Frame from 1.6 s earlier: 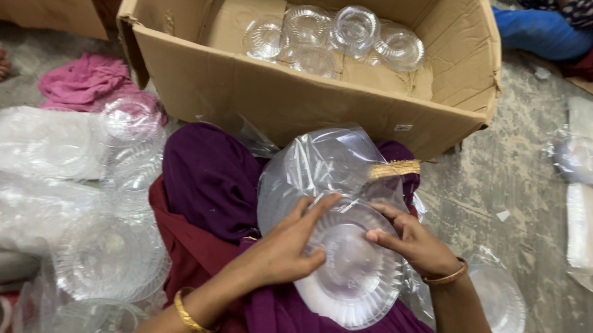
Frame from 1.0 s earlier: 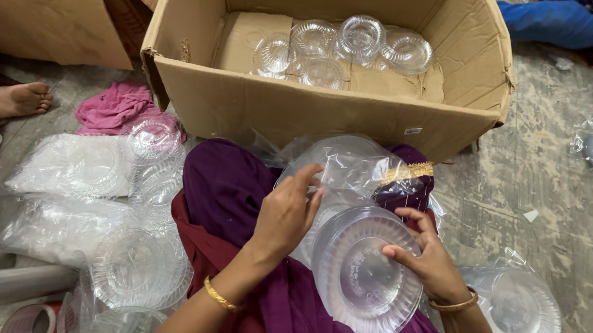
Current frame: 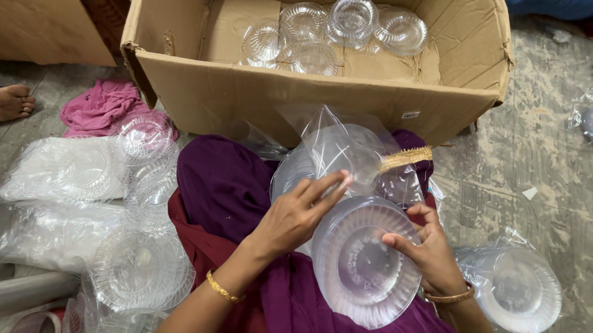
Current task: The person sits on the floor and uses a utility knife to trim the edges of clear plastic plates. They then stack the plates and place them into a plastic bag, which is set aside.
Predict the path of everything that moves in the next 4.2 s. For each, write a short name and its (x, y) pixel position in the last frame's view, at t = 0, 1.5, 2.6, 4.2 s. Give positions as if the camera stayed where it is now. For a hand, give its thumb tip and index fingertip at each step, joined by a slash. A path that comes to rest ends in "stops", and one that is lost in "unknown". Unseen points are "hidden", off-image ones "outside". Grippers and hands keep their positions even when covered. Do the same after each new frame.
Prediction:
stack of clear plastic plates: (367, 262) (437, 206) outside (535, 302)
clear plastic bag: (357, 162) (435, 192) outside (535, 301)
left hand: (315, 202)/(348, 179) (398, 297)/(410, 291) (523, 235)/(529, 233) unknown
right hand: (389, 239)/(406, 213) (461, 227)/(438, 210) (540, 244)/(475, 254) (556, 316)/(551, 320)

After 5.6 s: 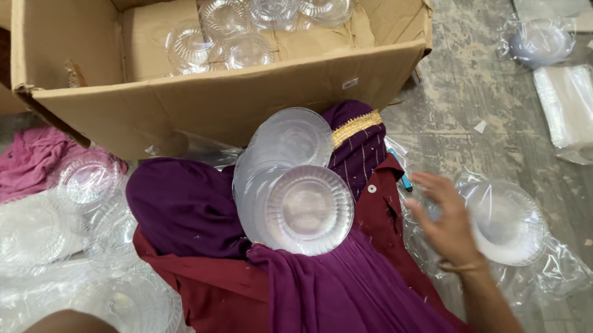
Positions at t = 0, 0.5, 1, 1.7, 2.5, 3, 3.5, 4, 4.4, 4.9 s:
stack of clear plastic plates: hidden hidden (281, 247) (278, 251) (275, 246) (269, 246) stops
right hand: (409, 201)/(414, 178) (356, 182)/(359, 175) (329, 193)/(331, 180) (336, 191)/(335, 177) (321, 195)/(320, 177) (380, 163)/(380, 154) (365, 159)/(367, 146) (329, 179)/(333, 159) (393, 155)/(393, 149) (350, 173)/(352, 161)

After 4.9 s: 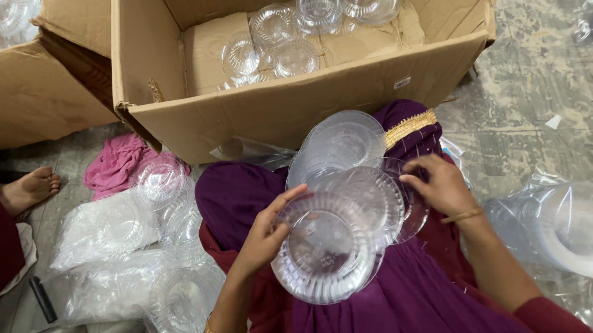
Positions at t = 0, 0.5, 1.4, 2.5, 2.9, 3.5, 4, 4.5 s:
left hand: (288, 228)/(304, 187) (299, 214)/(306, 184) (285, 230)/(307, 189) (279, 209)/(307, 189) (283, 230)/(306, 189) (292, 225)/(304, 189) (286, 210)/(302, 186) (277, 202)/(305, 187)
right hand: (406, 174)/(408, 162) (382, 187)/(381, 166) (404, 166)/(404, 152) (423, 168)/(417, 164) (415, 165)/(415, 156) (404, 170)/(408, 153) (392, 179)/(386, 166) (415, 169)/(406, 162)

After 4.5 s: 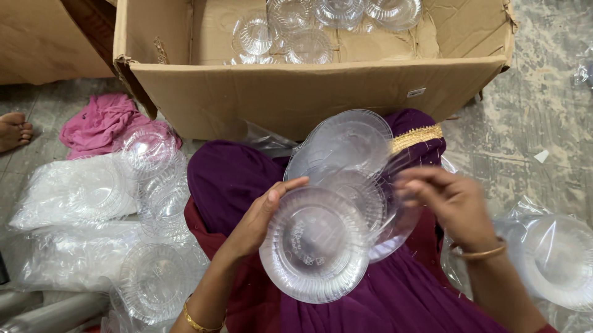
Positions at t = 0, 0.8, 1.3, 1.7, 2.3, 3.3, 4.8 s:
stack of clear plastic plates: (314, 244) (315, 245) (318, 245) (318, 244) (319, 242) (319, 240) (320, 233)
left hand: (277, 193)/(306, 183) (284, 203)/(307, 183) (293, 206)/(306, 185) (285, 199)/(306, 181) (280, 192)/(303, 175) (289, 205)/(306, 180) (283, 189)/(300, 172)
right hand: (417, 183)/(409, 174) (370, 193)/(369, 171) (443, 157)/(441, 152) (382, 188)/(382, 167) (396, 183)/(389, 171) (432, 161)/(432, 152) (382, 177)/(374, 173)

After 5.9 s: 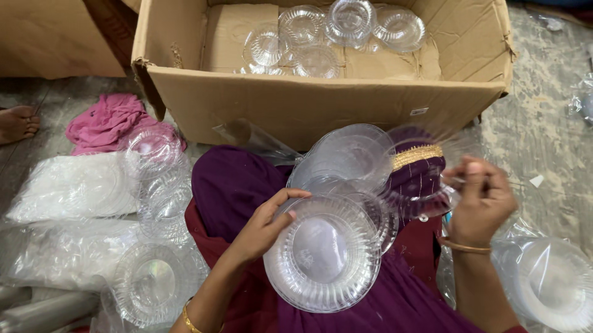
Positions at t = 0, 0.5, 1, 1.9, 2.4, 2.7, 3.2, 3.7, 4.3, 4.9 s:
stack of clear plastic plates: (322, 253) (321, 250) (318, 251) (312, 257) (310, 255) (310, 253) (311, 256) (306, 254) (307, 253) (311, 255)
clear plastic plate: hidden (360, 215) (398, 182) hidden hidden hidden hidden hidden hidden hidden
left hand: (294, 210)/(309, 196) (293, 225)/(309, 193) (280, 230)/(307, 195) (275, 233)/(294, 197) (281, 224)/(293, 197) (278, 214)/(293, 197) (275, 216)/(290, 198) (268, 211)/(285, 200) (255, 204)/(289, 194) (257, 203)/(296, 195)
right hand: (471, 165)/(460, 163) (384, 191)/(389, 179) (446, 170)/(439, 166) (404, 180)/(410, 169) (368, 196)/(370, 181) (412, 180)/(412, 174) (365, 195)/(369, 180) (407, 184)/(400, 176) (431, 172)/(427, 166) (366, 193)/(367, 184)

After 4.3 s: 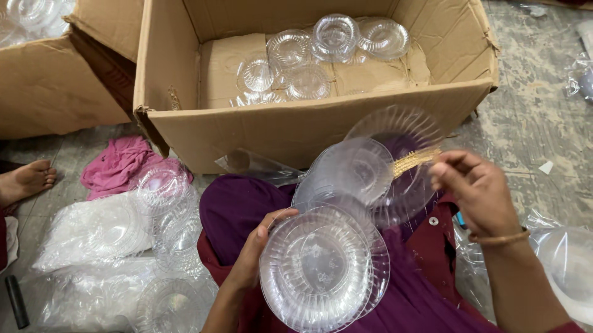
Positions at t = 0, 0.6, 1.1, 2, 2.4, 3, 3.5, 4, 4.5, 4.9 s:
stack of clear plastic plates: (318, 270) (322, 271) (340, 267) (451, 211) (417, 176) (405, 218) (421, 206) stops
clear plastic bag: hidden hidden hidden hidden hidden hidden hidden (504, 119) (382, 188) (343, 181)
left hand: (260, 227)/(294, 213) (262, 226)/(301, 213) (288, 215)/(319, 206) (444, 184)/(431, 141) (410, 138)/(397, 123) (395, 201)/(391, 168) (405, 196)/(400, 157) (423, 186)/(415, 156) (346, 191)/(359, 189) (326, 192)/(328, 194)
right hand: (430, 174)/(426, 168) (372, 202)/(371, 193) (419, 216)/(415, 197) (473, 221)/(468, 192) (447, 184)/(429, 177) (432, 222)/(432, 206) (431, 154)/(433, 150) (503, 141)/(513, 143) (440, 166)/(435, 152) (405, 190)/(402, 195)

